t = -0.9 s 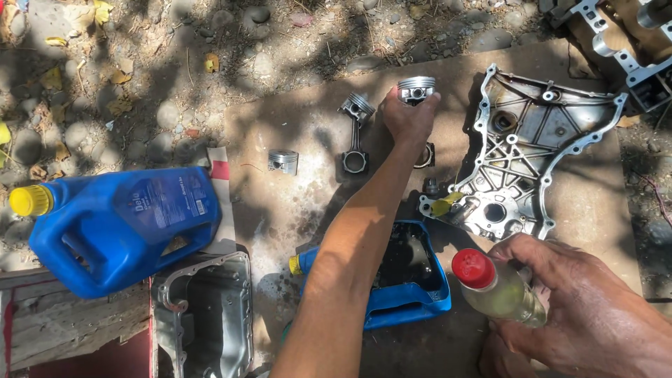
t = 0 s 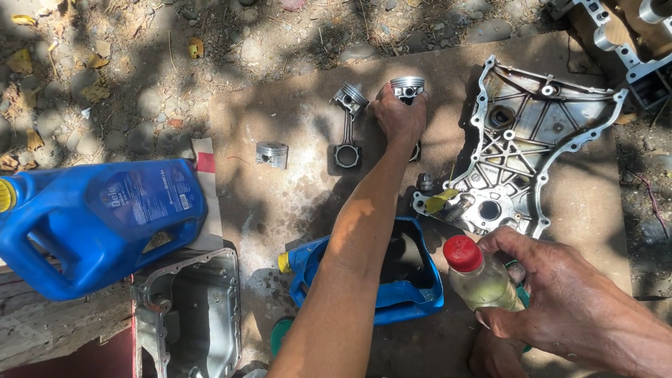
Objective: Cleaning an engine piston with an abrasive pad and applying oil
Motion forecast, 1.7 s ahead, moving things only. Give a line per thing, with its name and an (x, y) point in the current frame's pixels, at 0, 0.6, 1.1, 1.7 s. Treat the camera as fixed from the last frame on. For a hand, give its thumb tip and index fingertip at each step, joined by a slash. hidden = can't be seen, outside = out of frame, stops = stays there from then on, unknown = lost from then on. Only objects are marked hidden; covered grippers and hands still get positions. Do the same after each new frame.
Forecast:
small clear oil bottle with red cap: (479, 276) (475, 270) (474, 262) (474, 241)
left hand: (424, 94)/(390, 84) (416, 129)/(399, 128) (414, 121)/(407, 125) (368, 101)/(323, 82)
right hand: (492, 321)/(476, 267) (492, 313)/(471, 267) (485, 315)/(469, 266) (479, 273)/(469, 231)

